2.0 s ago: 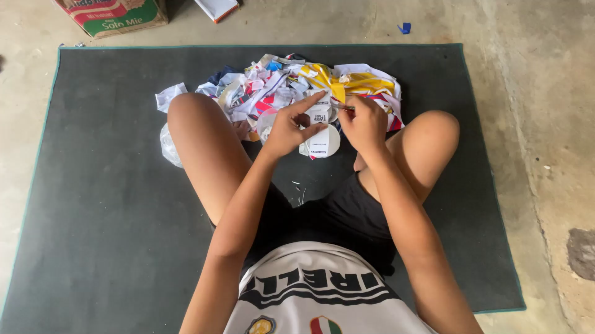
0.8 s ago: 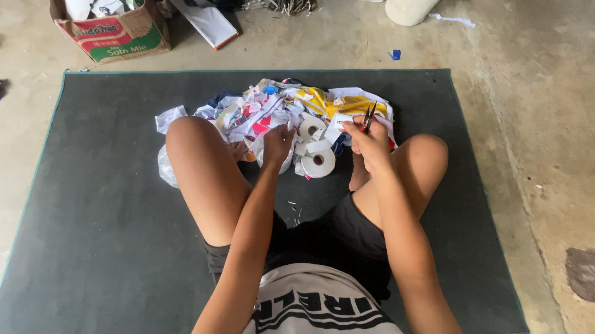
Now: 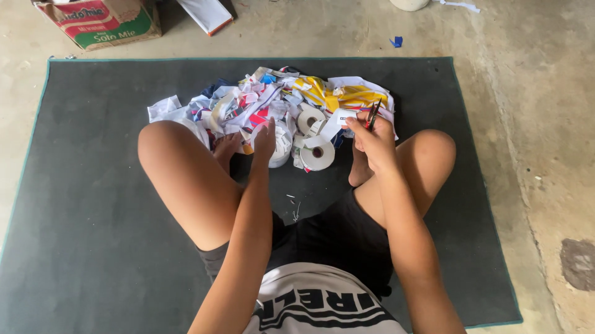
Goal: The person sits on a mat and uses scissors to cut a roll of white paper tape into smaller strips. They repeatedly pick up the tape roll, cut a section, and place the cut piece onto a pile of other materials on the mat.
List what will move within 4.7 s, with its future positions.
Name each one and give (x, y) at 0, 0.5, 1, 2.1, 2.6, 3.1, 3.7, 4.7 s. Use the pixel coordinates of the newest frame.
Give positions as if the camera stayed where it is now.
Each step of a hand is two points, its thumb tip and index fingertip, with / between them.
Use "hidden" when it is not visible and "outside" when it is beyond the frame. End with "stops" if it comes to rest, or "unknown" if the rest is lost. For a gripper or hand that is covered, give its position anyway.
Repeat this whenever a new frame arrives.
thread snips with red and green grips: (373, 115) (370, 113) (356, 116) (334, 116) (327, 130) (359, 115) (336, 100) (350, 127)
long white printed label strip: (336, 123) (331, 124) (320, 122) (309, 112) (302, 116) (313, 113) (316, 105) (296, 73)
left hand: (274, 129)/(272, 115) (290, 159)/(274, 155) (288, 167)/(275, 165) (309, 111)/(307, 92) (308, 117)/(301, 95) (321, 123)/(317, 102) (318, 113)/(313, 80) (305, 91)/(289, 45)
right hand: (349, 118)/(352, 117) (345, 115)/(347, 115) (333, 117)/(331, 116) (313, 125)/(318, 122) (304, 137)/(309, 133) (342, 130)/(340, 118) (327, 105)/(328, 106) (364, 114)/(339, 120)

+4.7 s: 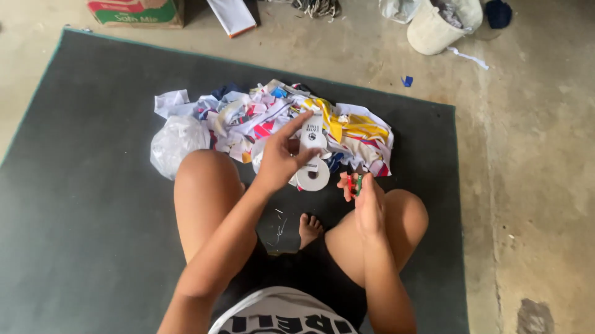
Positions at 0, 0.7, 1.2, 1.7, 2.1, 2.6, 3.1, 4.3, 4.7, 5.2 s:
thread snips with red and green grips: (354, 184) (384, 140) (379, 144) (366, 161) (397, 164) (383, 178) (380, 160) (340, 167) stops
long white printed label strip: (312, 135) (315, 145) (290, 129) (339, 155) (367, 171) (338, 183) (312, 150) (323, 180) (327, 184) (328, 184)
left hand: (318, 152)/(309, 111) (323, 164)/(310, 117) (305, 155)/(278, 118) (345, 182)/(344, 139) (375, 186)/(377, 145) (338, 175)/(343, 156) (325, 154)/(319, 129) (329, 185)/(335, 155) (332, 188)/(341, 158) (332, 189)/(342, 160)
right hand: (369, 175)/(345, 175) (354, 132)/(367, 121) (365, 136)/(362, 141) (344, 161)/(344, 161) (370, 165)/(369, 166) (353, 180)/(351, 180) (356, 162)/(355, 154) (350, 161)/(342, 163) (361, 153)/(352, 169) (355, 154)/(348, 165)

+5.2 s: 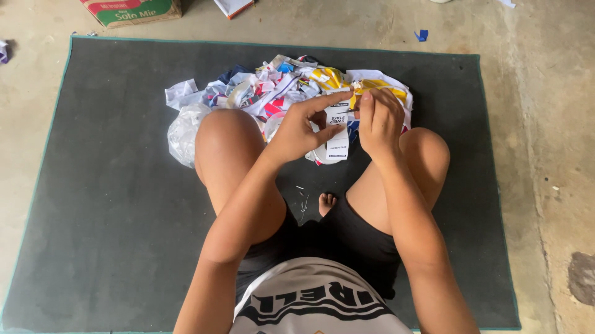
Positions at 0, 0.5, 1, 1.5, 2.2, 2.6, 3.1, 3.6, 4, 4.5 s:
thread snips with red and green grips: (354, 111) (354, 111) (354, 111) (354, 111) (354, 111) (353, 111) (352, 111) (362, 99) (343, 94) (347, 100)
long white printed label strip: (337, 123) (338, 123) (338, 124) (338, 125) (339, 124) (340, 124) (340, 124) (327, 102) (321, 126) (320, 126)
left hand: (342, 129)/(352, 93) (344, 130)/(351, 88) (343, 132)/(350, 87) (343, 131)/(351, 87) (347, 132)/(354, 87) (348, 132)/(355, 87) (345, 133)/(354, 91) (325, 126)/(331, 89) (326, 132)/(333, 102) (330, 130)/(340, 99)
right hand: (367, 92)/(359, 108) (366, 91)/(358, 110) (368, 91)/(360, 112) (368, 91)/(362, 113) (368, 91)/(360, 106) (367, 91)/(360, 106) (368, 92)/(359, 109) (342, 97)/(348, 107) (329, 104)/(338, 111) (331, 111)/(338, 114)

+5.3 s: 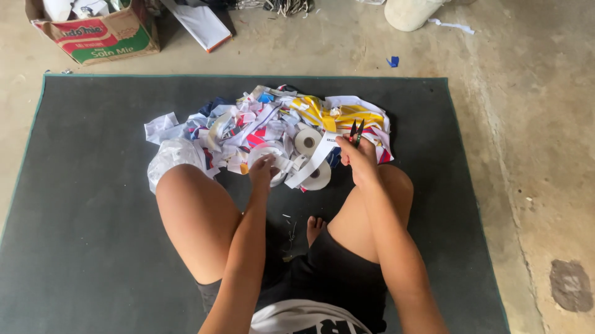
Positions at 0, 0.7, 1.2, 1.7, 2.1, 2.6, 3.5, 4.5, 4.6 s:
thread snips with red and green grips: (356, 134) (355, 134) (353, 134) (354, 134) (354, 135) (354, 135) (324, 145) (352, 150) (349, 151)
long white printed label strip: (314, 161) (315, 161) (314, 161) (315, 162) (316, 162) (316, 163) (294, 141) (319, 168) (321, 168)
left hand: (271, 157)/(270, 156) (257, 163)/(255, 159) (262, 165)/(261, 167) (256, 165)/(256, 163) (265, 161)/(254, 159) (272, 158)/(265, 155) (284, 138)/(282, 115) (322, 173)/(324, 136) (325, 175)/(327, 138)
right hand: (337, 137)/(342, 140) (338, 138)/(341, 139) (338, 137)/(341, 140) (339, 138)/(342, 140) (338, 140)/(341, 142) (338, 140)/(341, 141) (304, 153)/(308, 151) (366, 134)/(355, 152) (366, 134)/(354, 153)

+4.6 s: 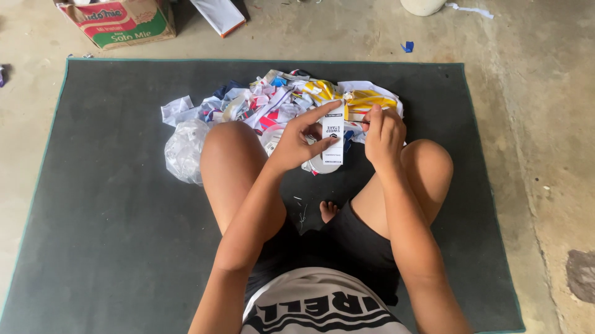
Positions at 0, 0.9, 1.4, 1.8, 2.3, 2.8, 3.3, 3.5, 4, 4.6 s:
thread snips with red and green grips: (361, 122) (349, 125) stops
right hand: (378, 104)/(366, 125) (360, 106)/(355, 129) stops

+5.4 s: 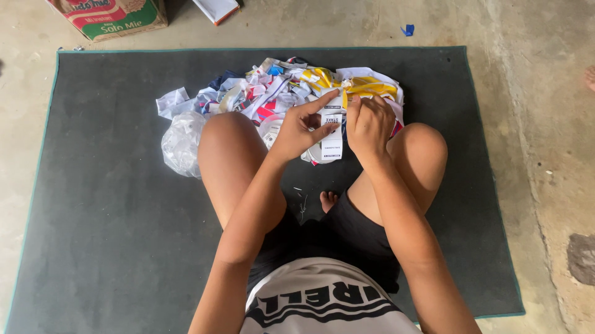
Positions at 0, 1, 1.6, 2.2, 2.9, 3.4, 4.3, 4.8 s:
thread snips with red and green grips: (344, 113) (340, 115) (358, 106) (375, 92) (379, 96) (373, 99) (369, 96) (365, 97)
long white printed label strip: (332, 125) (332, 127) (330, 111) (351, 97) (348, 106) (349, 106) (346, 103) (338, 98)
short white printed label: hidden hidden (329, 137) (326, 132) (297, 131) (277, 142) hidden hidden
left hand: (334, 127)/(336, 92) (335, 127)/(338, 94) (336, 124)/(336, 86) (330, 122)/(332, 96) (300, 121)/(295, 108) (269, 132)/(268, 134) (303, 122)/(292, 113) (327, 95)/(324, 73)
right hand: (356, 95)/(354, 114) (351, 95)/(351, 115) (373, 89)/(353, 117) (355, 94)/(359, 101) (362, 98)/(369, 108) (358, 101)/(364, 110) (352, 96)/(359, 105) (342, 101)/(344, 95)

